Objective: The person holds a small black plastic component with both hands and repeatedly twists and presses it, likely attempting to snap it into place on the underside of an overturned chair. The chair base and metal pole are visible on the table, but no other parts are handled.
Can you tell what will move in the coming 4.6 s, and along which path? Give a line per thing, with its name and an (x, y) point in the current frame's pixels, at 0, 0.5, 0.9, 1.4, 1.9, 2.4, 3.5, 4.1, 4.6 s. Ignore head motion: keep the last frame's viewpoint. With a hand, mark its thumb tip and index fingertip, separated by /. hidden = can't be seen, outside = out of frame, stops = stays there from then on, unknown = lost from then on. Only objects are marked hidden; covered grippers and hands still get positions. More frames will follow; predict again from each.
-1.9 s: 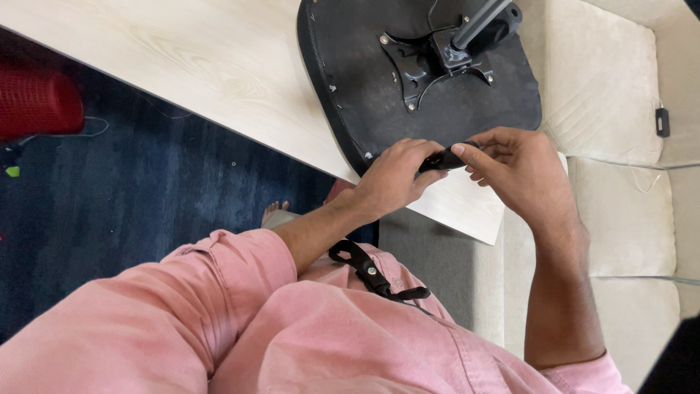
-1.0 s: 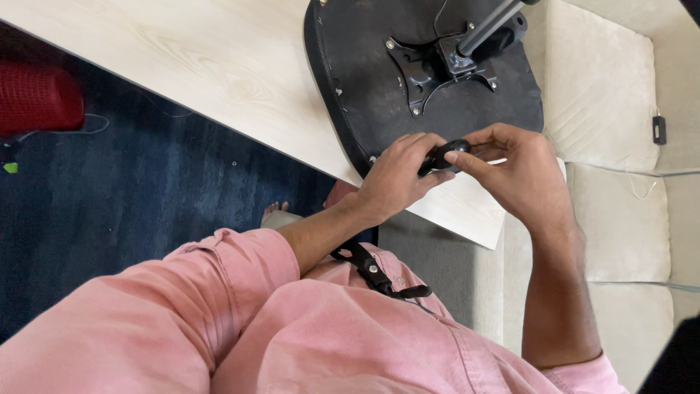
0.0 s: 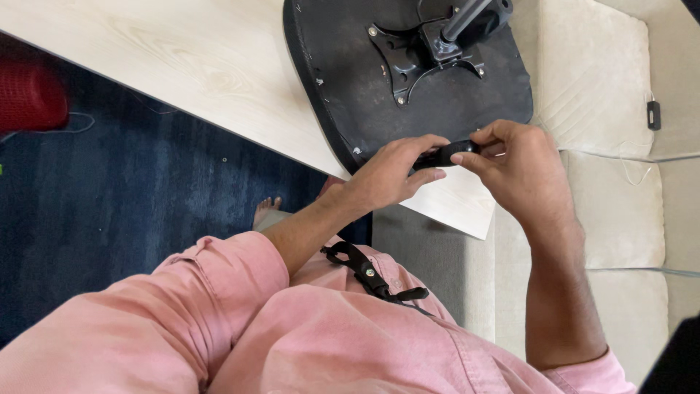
left hand: (445, 175)/(446, 149) (451, 186)/(436, 147) (448, 180)/(434, 149) (454, 186)/(440, 151) (450, 178)/(445, 146) (453, 173)/(445, 152) (461, 178)/(451, 147) (457, 164)/(445, 139) (451, 171)/(453, 139)
right hand: (460, 157)/(476, 143) (459, 163)/(470, 150) (456, 158)/(466, 143) (454, 160)/(460, 144) (456, 155)/(454, 137) (456, 155)/(448, 130) (448, 144)/(460, 139) (453, 159)/(450, 131) (448, 155)/(447, 132)

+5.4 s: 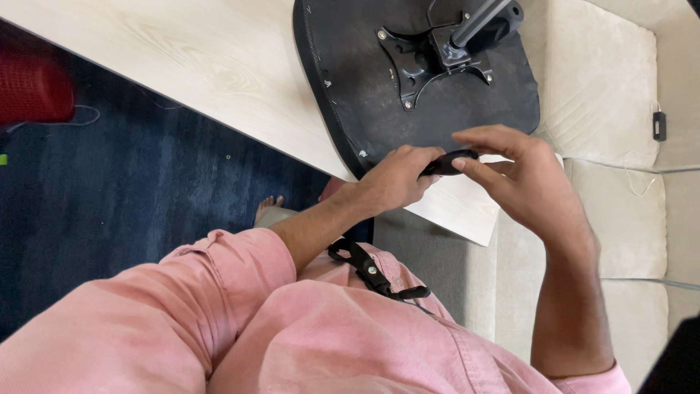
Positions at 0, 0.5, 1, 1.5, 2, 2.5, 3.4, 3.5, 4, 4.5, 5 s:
left hand: (440, 177)/(444, 161) (442, 175)/(447, 157) (446, 175)/(448, 154) (448, 175)/(453, 154) (445, 168)/(447, 149) (441, 175)/(447, 157) (456, 193)/(442, 154) (459, 194)/(450, 153) (457, 181)/(453, 143) (461, 172)/(452, 136) (456, 172)/(451, 145)
right hand: (459, 164)/(460, 138) (456, 160)/(459, 133) (462, 159)/(467, 134) (460, 159)/(467, 132) (462, 163)/(464, 132) (465, 143)/(482, 159) (464, 167)/(471, 152) (461, 165)/(460, 146) (462, 158)/(453, 138) (461, 160)/(456, 134) (470, 166)/(452, 144)

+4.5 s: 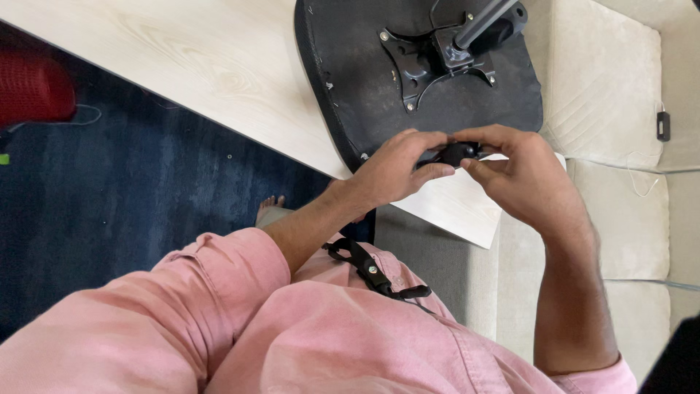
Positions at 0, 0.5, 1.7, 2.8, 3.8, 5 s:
left hand: (461, 173)/(452, 137) (455, 173)/(451, 146) (455, 184)/(443, 149) (459, 174)/(456, 143) (454, 185)/(443, 150) (451, 180)/(447, 153)
right hand: (461, 162)/(456, 135) (470, 167)/(452, 145) (459, 160)/(470, 141) (460, 160)/(449, 135) (460, 160)/(470, 138) (465, 161)/(471, 137)

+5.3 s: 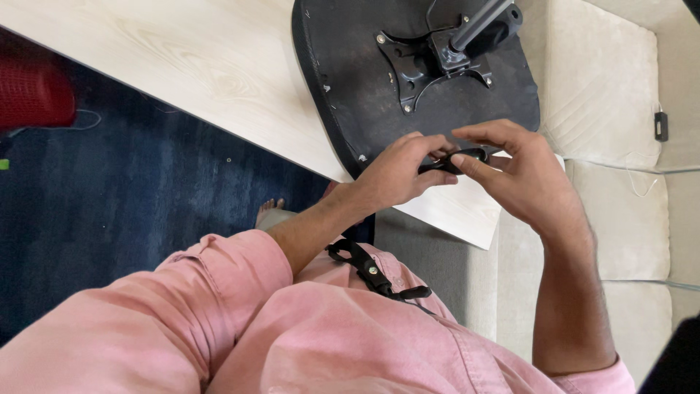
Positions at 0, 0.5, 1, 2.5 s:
right hand: (455, 157)/(457, 131) (463, 158)/(466, 138) (463, 161)/(463, 144) (468, 164)/(475, 148)

